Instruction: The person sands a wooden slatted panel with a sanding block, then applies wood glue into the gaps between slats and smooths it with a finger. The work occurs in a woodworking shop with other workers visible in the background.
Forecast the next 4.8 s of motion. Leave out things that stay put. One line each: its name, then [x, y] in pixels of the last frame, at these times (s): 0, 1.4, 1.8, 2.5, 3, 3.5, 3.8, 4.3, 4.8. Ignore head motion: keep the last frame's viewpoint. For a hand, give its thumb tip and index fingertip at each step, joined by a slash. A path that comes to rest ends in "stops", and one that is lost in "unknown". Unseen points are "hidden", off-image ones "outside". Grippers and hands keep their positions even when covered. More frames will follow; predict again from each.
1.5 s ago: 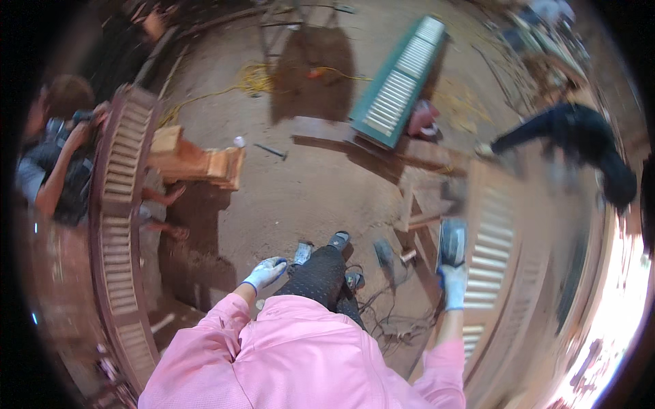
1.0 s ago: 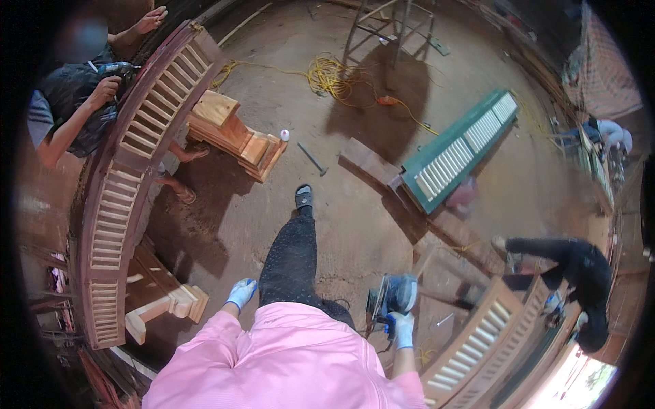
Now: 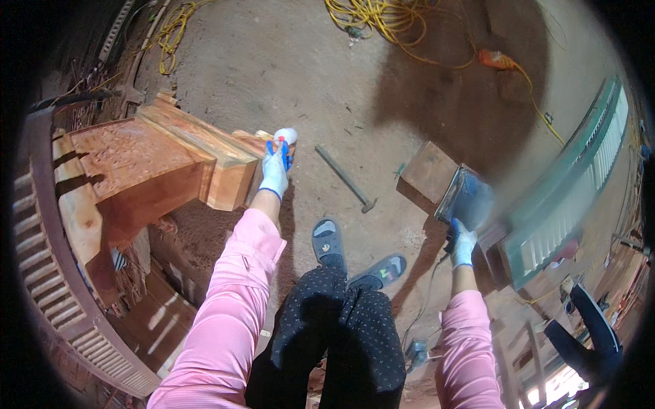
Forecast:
blue electric sander: [466, 199] [465, 219] stops
white glue bottle with red nozzle: [286, 137] outside outside outside outside outside outside outside outside
left hand: [278, 141]/[276, 140] outside outside outside outside outside outside outside outside
right hand: [454, 216]/[456, 218] outside outside outside outside outside outside outside outside

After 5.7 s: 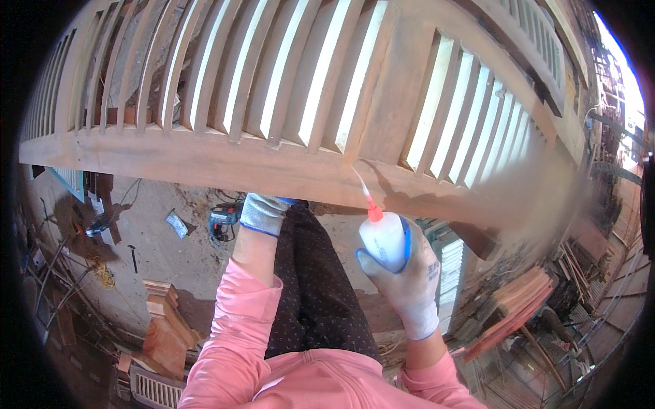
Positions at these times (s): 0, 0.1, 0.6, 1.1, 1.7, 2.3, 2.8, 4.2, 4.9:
white glue bottle with red nozzle: [383, 238] [384, 237] [385, 236] [385, 236] [385, 235] [388, 233] [392, 235] [455, 111] [450, 87]
right hand: [361, 257]/[398, 219] [362, 256]/[398, 218] [364, 252]/[396, 217] [367, 250]/[397, 218] [367, 249]/[397, 218] [369, 250]/[397, 216] [370, 252]/[403, 218] [441, 117]/[455, 111] [431, 87]/[453, 94]

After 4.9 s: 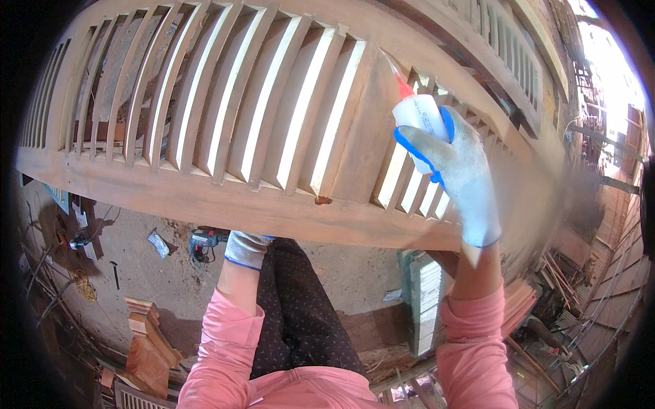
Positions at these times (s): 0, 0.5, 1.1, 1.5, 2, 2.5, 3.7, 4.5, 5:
white glue bottle with red nozzle: [421, 124] [420, 125] [418, 133] [415, 143] [411, 157] [408, 169] [403, 192] [397, 211] [394, 223]
right hand: [401, 127]/[424, 128] [400, 128]/[425, 130] [405, 141]/[421, 137] [396, 157]/[421, 146] [400, 174]/[415, 161] [392, 185]/[416, 172] [387, 210]/[411, 197] [381, 232]/[404, 211] [380, 246]/[397, 218]

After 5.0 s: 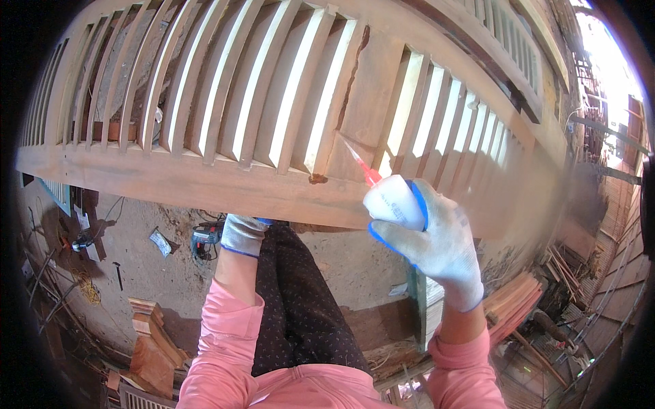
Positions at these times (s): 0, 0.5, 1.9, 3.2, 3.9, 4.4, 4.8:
white glue bottle with red nozzle: [394, 203] [394, 205] [387, 233] [393, 239] [431, 234] [447, 197] [429, 102]
right hand: [380, 228]/[397, 200] [374, 228]/[400, 197] [368, 261]/[394, 219] [377, 269]/[395, 225] [417, 252]/[426, 214] [433, 209]/[443, 174] [412, 110]/[432, 94]

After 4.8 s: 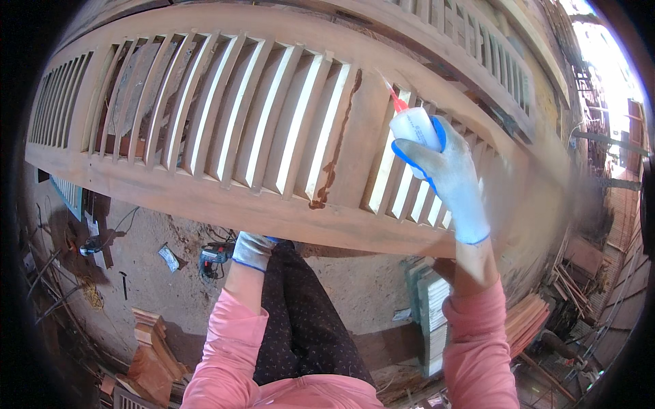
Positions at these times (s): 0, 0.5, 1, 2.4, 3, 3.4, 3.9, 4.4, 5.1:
white glue bottle with red nozzle: [416, 135] [403, 116] [405, 120] [424, 139] [443, 286] [412, 278] [307, 302] [108, 266] [40, 185]
left hand: [287, 208]/[282, 192] [287, 210]/[281, 195] [288, 209]/[283, 195] [290, 209]/[284, 196] [212, 249]/[225, 239] [189, 306]/[197, 299] [175, 345]/[185, 342] [121, 296]/[127, 293] [72, 247]/[78, 244]
right hand: [399, 143]/[421, 127] [385, 126]/[411, 112] [387, 129]/[415, 116] [412, 143]/[424, 128] [429, 282]/[450, 261] [380, 267]/[411, 240] [296, 282]/[316, 243] [138, 261]/[156, 212] [57, 192]/[65, 165]

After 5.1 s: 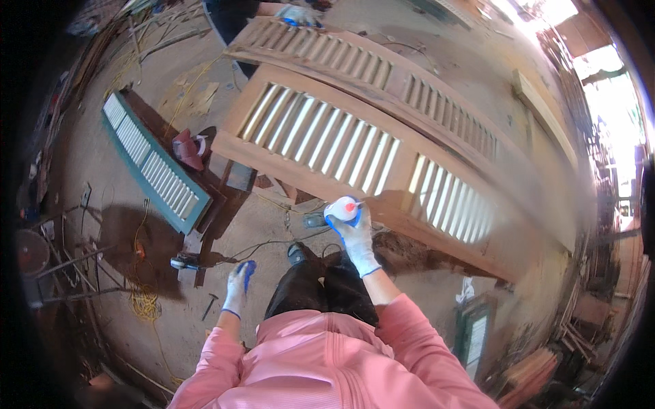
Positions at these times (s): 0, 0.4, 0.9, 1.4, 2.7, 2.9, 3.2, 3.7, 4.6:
white glue bottle with red nozzle: [343, 210] [281, 194] [211, 249] [169, 255] [169, 237] [169, 237] hidden hidden hidden
left hand: [247, 264]/[250, 262] [240, 293]/[242, 289] [244, 259]/[211, 248] [184, 249]/[177, 254] [201, 221]/[205, 218] [196, 172]/[193, 162] [218, 127]/[218, 126] [206, 138]/[208, 142] [215, 137]/[218, 141]
right hand: [329, 219]/[347, 202] [277, 210]/[287, 186] [224, 263]/[226, 238] [249, 189]/[242, 162] [228, 202]/[234, 185] [225, 203]/[228, 188] [219, 213]/[218, 199] [215, 221]/[205, 210] [218, 220]/[214, 211]

